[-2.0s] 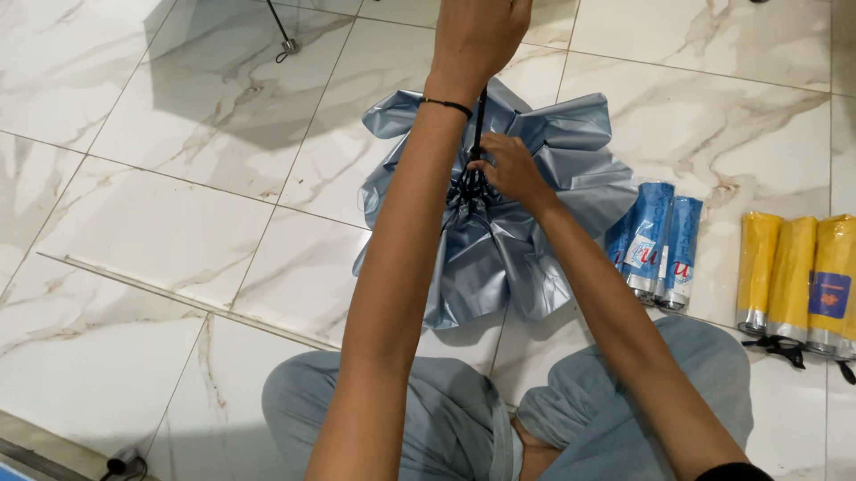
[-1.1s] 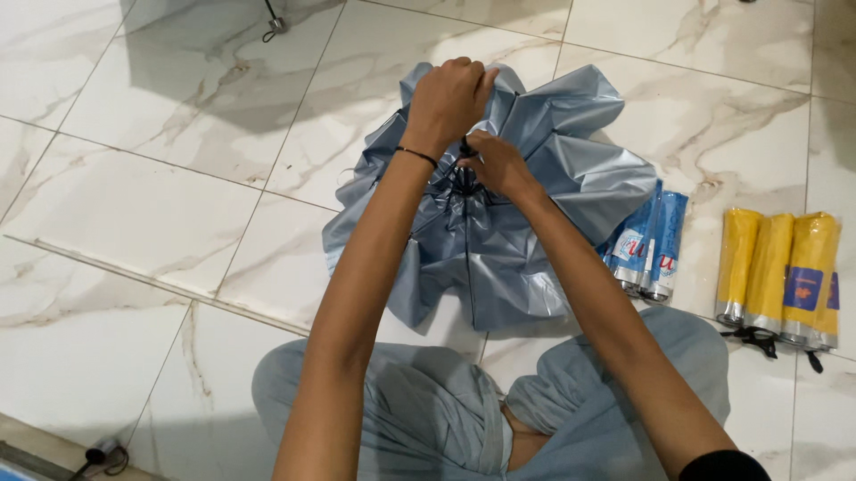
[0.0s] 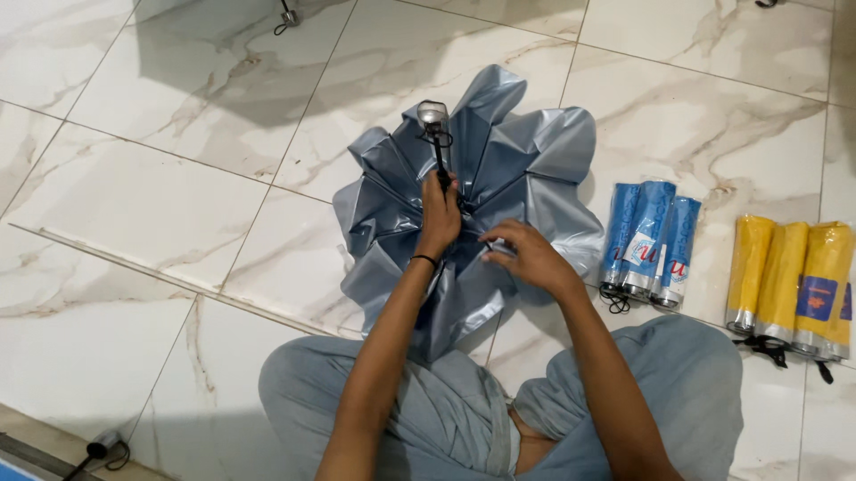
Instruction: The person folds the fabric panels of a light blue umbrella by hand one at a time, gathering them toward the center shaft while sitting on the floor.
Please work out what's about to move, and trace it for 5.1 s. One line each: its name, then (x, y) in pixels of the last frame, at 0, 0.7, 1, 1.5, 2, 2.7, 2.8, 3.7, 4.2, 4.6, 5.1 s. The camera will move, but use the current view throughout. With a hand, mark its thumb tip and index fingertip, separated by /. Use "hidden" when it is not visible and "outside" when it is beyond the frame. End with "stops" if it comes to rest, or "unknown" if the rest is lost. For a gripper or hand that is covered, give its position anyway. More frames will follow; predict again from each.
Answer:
light blue folding umbrella: (465, 207) (478, 213) (487, 211) (477, 196) (473, 196) (447, 206) (445, 205) (471, 195) stops
left hand: (453, 182)/(453, 181) (493, 209)/(489, 197) (490, 204)/(494, 200) (454, 179)/(456, 177) (451, 177)/(454, 177) (430, 178)/(422, 171) (430, 180)/(426, 177) (487, 196)/(491, 185) (459, 172)/(462, 174) (464, 174)/(465, 173) (480, 198)/(469, 179)
right hand: (488, 261)/(482, 237) (499, 209)/(497, 206) (494, 216)/(495, 212) (532, 219)/(535, 199) (560, 174)/(590, 153) (559, 186)/(564, 173) (563, 186)/(567, 174) (490, 206)/(494, 197) (501, 247)/(491, 240) (484, 245)/(472, 237) (491, 229)/(490, 195)

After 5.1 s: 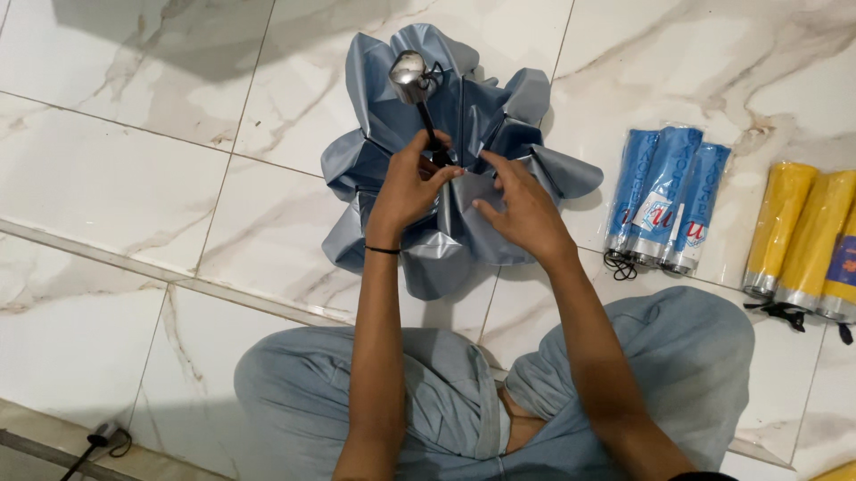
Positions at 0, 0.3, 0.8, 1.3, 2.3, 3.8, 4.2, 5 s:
left hand: (462, 170)/(449, 146) (461, 169)/(454, 153) (455, 166)/(447, 149) (455, 166)/(443, 146) (441, 150)/(439, 137) (435, 165)/(436, 132) (438, 159)/(432, 135) (423, 158)/(430, 129)
right hand: (478, 205)/(475, 164) (501, 170)/(500, 165) (475, 214)/(471, 192) (478, 215)/(486, 201) (457, 200)/(454, 177) (442, 207)/(442, 172) (443, 208)/(447, 170) (444, 206)/(451, 172)

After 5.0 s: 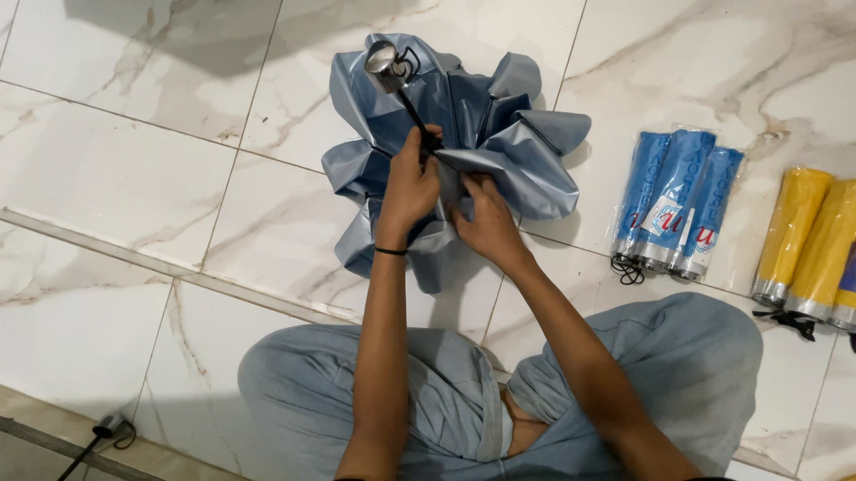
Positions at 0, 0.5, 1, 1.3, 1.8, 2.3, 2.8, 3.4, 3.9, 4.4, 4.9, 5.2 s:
light blue folding umbrella: (448, 152) (457, 146) stops
left hand: (431, 158)/(440, 129) (454, 148)/(450, 123) (474, 157)/(466, 137) (477, 151)/(466, 135) (477, 148)/(470, 140) (470, 154)/(478, 139) (450, 145)/(458, 133) (451, 147)/(458, 135) (455, 150)/(461, 137) (454, 150)/(461, 139) (449, 149)/(456, 137) (444, 146)/(450, 132)
right hand: (452, 206)/(460, 172) (452, 210)/(469, 173) (481, 188)/(479, 180) (481, 192)/(482, 181) (478, 190)/(478, 183) (477, 192)/(479, 183) (489, 201)/(478, 185) (534, 168)/(518, 166) (512, 161)/(511, 164) (525, 158)/(518, 163) (520, 170)/(527, 174) (539, 157)/(538, 164)

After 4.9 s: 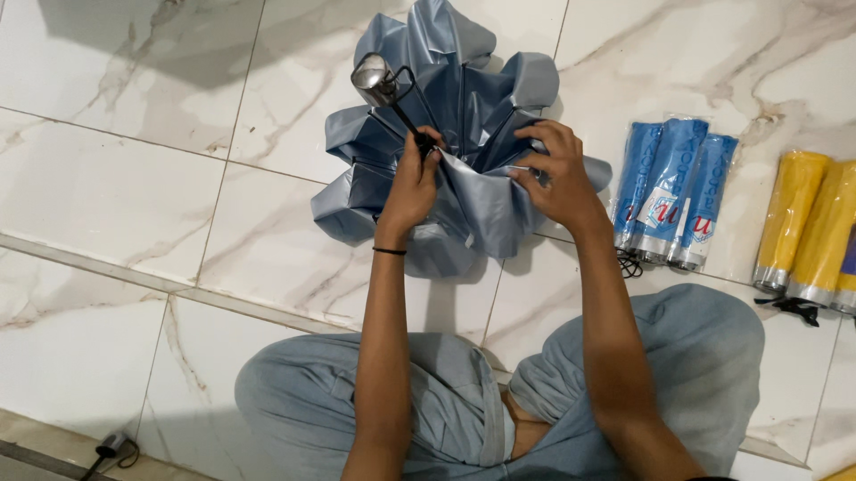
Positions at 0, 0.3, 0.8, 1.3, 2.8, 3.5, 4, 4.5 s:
left hand: (434, 150)/(440, 137) (428, 147)/(434, 133) (429, 147)/(434, 134) (419, 146)/(421, 130) (430, 149)/(434, 133) (453, 156)/(462, 129) (458, 160)/(465, 130) (466, 150)/(466, 134)
right hand: (507, 167)/(514, 171) (525, 154)/(525, 160) (512, 171)/(516, 166) (553, 139)/(552, 154) (528, 156)/(538, 128) (515, 173)/(552, 164) (478, 175)/(479, 144) (471, 179)/(467, 151)

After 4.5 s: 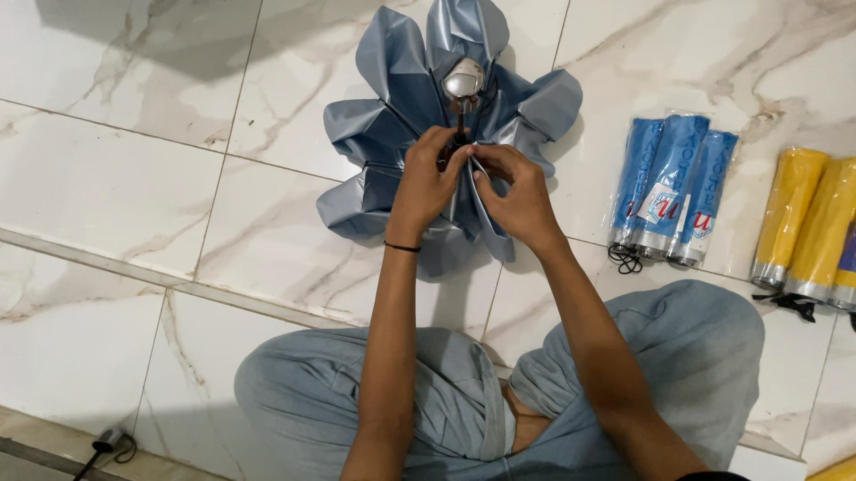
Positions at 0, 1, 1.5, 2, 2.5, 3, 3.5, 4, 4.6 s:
left hand: (469, 144)/(470, 128) (457, 138)/(456, 127) (460, 143)/(460, 118) (452, 143)/(457, 134) (446, 143)/(451, 133) (439, 141)/(444, 132) (434, 138)/(439, 130) (428, 138)/(432, 127) (434, 138)/(440, 127)
right hand: (475, 174)/(471, 145) (489, 183)/(481, 156) (447, 206)/(457, 152) (509, 172)/(501, 159) (509, 161)/(498, 156) (499, 161)/(497, 162) (559, 150)/(555, 148) (536, 164)/(553, 168) (531, 167)/(541, 172)

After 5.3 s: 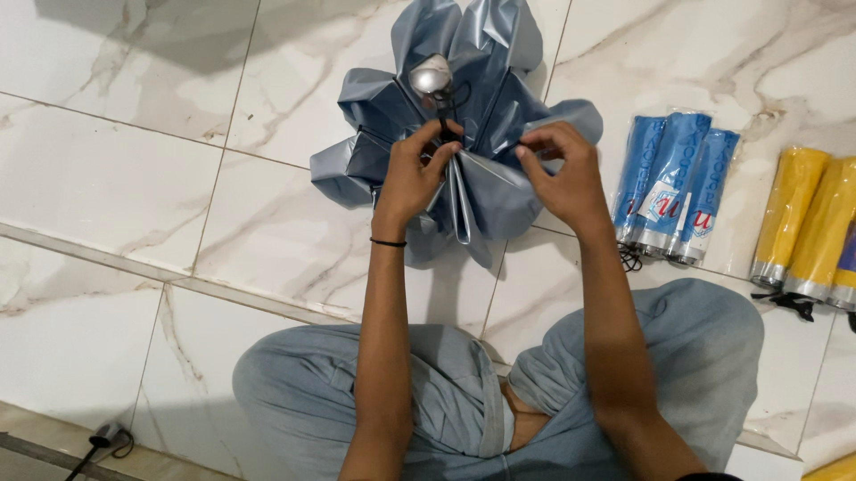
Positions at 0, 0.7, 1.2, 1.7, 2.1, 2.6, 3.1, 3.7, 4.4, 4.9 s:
left hand: (457, 141)/(461, 129) (452, 134)/(458, 131) (444, 130)/(451, 127) (446, 130)/(450, 125) (452, 134)/(455, 127) (453, 145)/(461, 133) (455, 137)/(460, 123) stops
right hand: (517, 151)/(522, 140) (501, 182)/(494, 158) (517, 194)/(519, 190) (524, 194)/(521, 168) (517, 202)/(509, 183) (469, 174)/(466, 151) (461, 176)/(456, 146) (439, 194)/(440, 150) (500, 171)/(483, 149) (524, 149)/(527, 153)

